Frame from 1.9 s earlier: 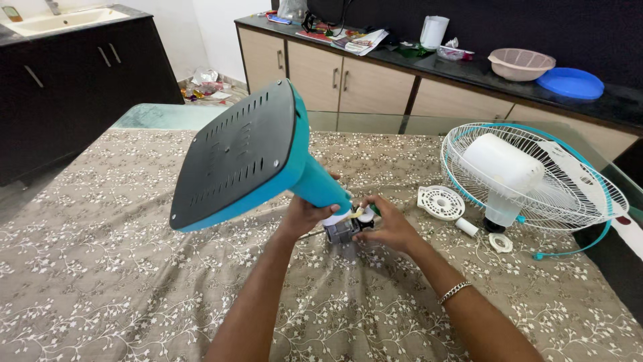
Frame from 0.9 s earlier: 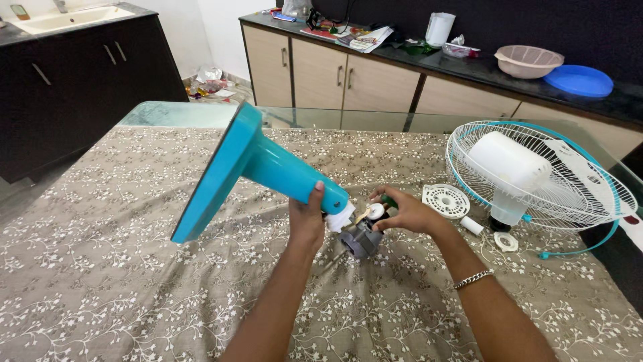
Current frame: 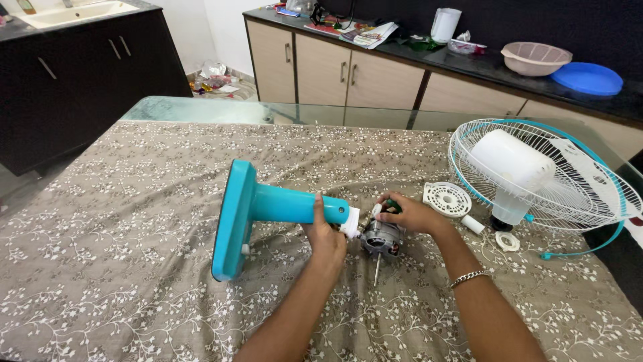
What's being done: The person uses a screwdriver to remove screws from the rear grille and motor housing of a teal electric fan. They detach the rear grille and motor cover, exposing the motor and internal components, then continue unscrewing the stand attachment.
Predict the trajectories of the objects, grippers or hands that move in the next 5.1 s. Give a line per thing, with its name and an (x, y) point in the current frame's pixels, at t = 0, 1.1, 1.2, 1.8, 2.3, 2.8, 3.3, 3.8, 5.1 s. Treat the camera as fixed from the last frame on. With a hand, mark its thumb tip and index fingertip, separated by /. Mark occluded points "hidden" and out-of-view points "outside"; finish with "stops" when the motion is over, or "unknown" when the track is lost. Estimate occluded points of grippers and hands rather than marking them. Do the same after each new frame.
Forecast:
green-handled screwdriver: (391, 206) (373, 196) (368, 197) (364, 208) (358, 204) (356, 207) (358, 202) hidden hidden
left hand: (317, 198)/(307, 199) (312, 205)/(310, 196) (315, 205)/(313, 195) (297, 201)/(311, 189) (298, 200)/(306, 188) (325, 205)/(320, 202) stops
right hand: (378, 219)/(380, 206) (371, 194)/(367, 193) (367, 197)/(363, 196) (364, 209)/(358, 202) (353, 213)/(360, 195) (352, 209)/(352, 196) (361, 198)/(357, 198) (376, 199)/(375, 219) (371, 190)/(367, 210)

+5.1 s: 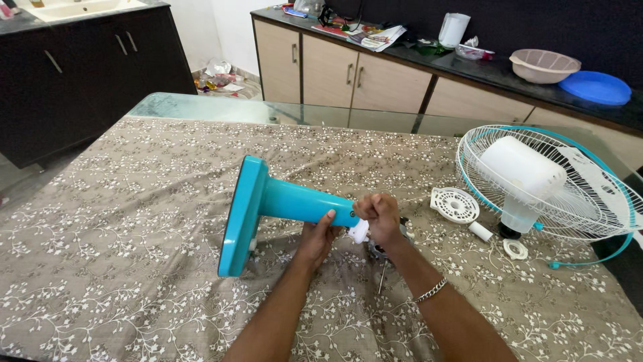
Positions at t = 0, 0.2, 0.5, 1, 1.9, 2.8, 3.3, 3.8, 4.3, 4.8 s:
left hand: (332, 212)/(331, 203) (332, 212)/(331, 204) (330, 210)/(331, 202) (327, 210)/(331, 199) (321, 196)/(320, 194) (327, 203)/(317, 189) (335, 209)/(322, 194) (333, 208)/(333, 217) (333, 208)/(335, 215) (335, 207)/(336, 209)
right hand: (381, 194)/(376, 214) (363, 202)/(358, 194) (351, 218)/(356, 203) (356, 217)/(355, 204) (361, 204)/(363, 191) (357, 212)/(353, 203) (354, 205)/(358, 186) (354, 200)/(354, 184) stops

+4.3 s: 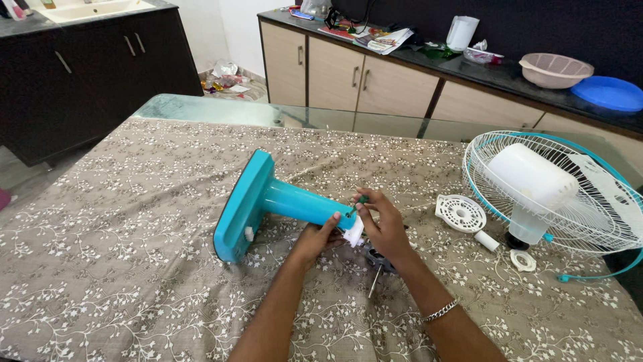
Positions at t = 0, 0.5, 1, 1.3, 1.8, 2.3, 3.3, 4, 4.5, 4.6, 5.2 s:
green-handled screwdriver: (360, 203) (360, 202) (362, 205) (365, 203) (365, 206) (366, 205) (364, 210) (366, 212) (385, 196) (384, 195) (377, 201)
right hand: (359, 206)/(359, 189) (359, 207)/(360, 190) (360, 208)/(359, 193) (367, 206)/(366, 187) (364, 211)/(365, 196) (361, 210)/(365, 197) (355, 214)/(358, 197) (354, 216)/(358, 197) (379, 198)/(375, 186) (379, 198)/(373, 188) (366, 199)/(364, 196)

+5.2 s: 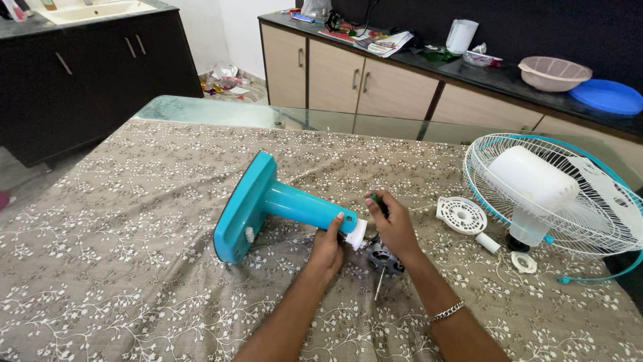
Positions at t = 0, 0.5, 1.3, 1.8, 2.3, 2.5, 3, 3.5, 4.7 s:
small metal screw: (349, 218) (353, 215) hidden hidden (354, 205) (355, 205) (352, 211) hidden hidden
left hand: (340, 215)/(342, 214) (340, 216)/(343, 213) (344, 221)/(346, 221) (322, 235)/(330, 224) (347, 205)/(345, 183) (350, 207)/(352, 188) (351, 213)/(349, 194) (351, 217)/(350, 198) (349, 221)/(340, 192)
right hand: (368, 201)/(366, 198) (355, 215)/(361, 203) (362, 206)/(365, 200) (359, 209)/(361, 202) (365, 210)/(366, 209) (365, 210)/(364, 209) (361, 215)/(361, 207) (359, 214)/(361, 209) (360, 215)/(361, 213)

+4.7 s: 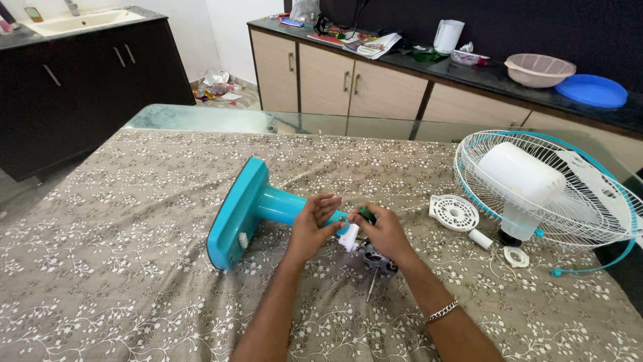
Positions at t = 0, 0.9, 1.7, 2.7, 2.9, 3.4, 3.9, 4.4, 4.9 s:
left hand: (341, 225)/(331, 195) (336, 219)/(329, 198) (335, 216)/(332, 203) (333, 215)/(317, 199) (332, 213)/(316, 199) (335, 216)/(320, 197) (336, 218)/(336, 212) stops
right hand: (352, 218)/(352, 216) (351, 216)/(350, 219) (348, 219)/(348, 216) (347, 220)/(349, 222) (345, 224)/(349, 224) (350, 220)/(348, 219) (347, 220)/(350, 217) (348, 217)/(355, 195) (350, 221)/(357, 195)

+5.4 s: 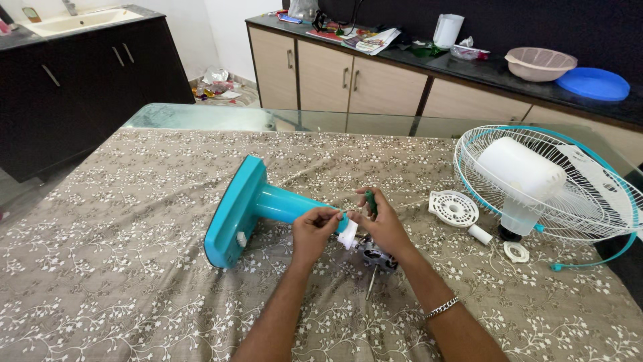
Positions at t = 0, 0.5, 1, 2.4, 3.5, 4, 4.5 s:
green-handled screwdriver: (371, 203) (370, 203) (368, 203) (367, 217) (477, 227) (476, 241) (474, 234)
left hand: (338, 216)/(337, 212) (337, 216)/(336, 212) (337, 215)/(336, 211) (342, 223)/(339, 218) (315, 209)/(319, 223) (309, 210)/(316, 226) (306, 221)/(310, 225)
right hand: (349, 215)/(356, 193) (349, 220)/(356, 193) (348, 223)/(355, 195) (350, 221)/(346, 215) (464, 231)/(474, 226) (466, 243)/(475, 235) (461, 234)/(472, 228)

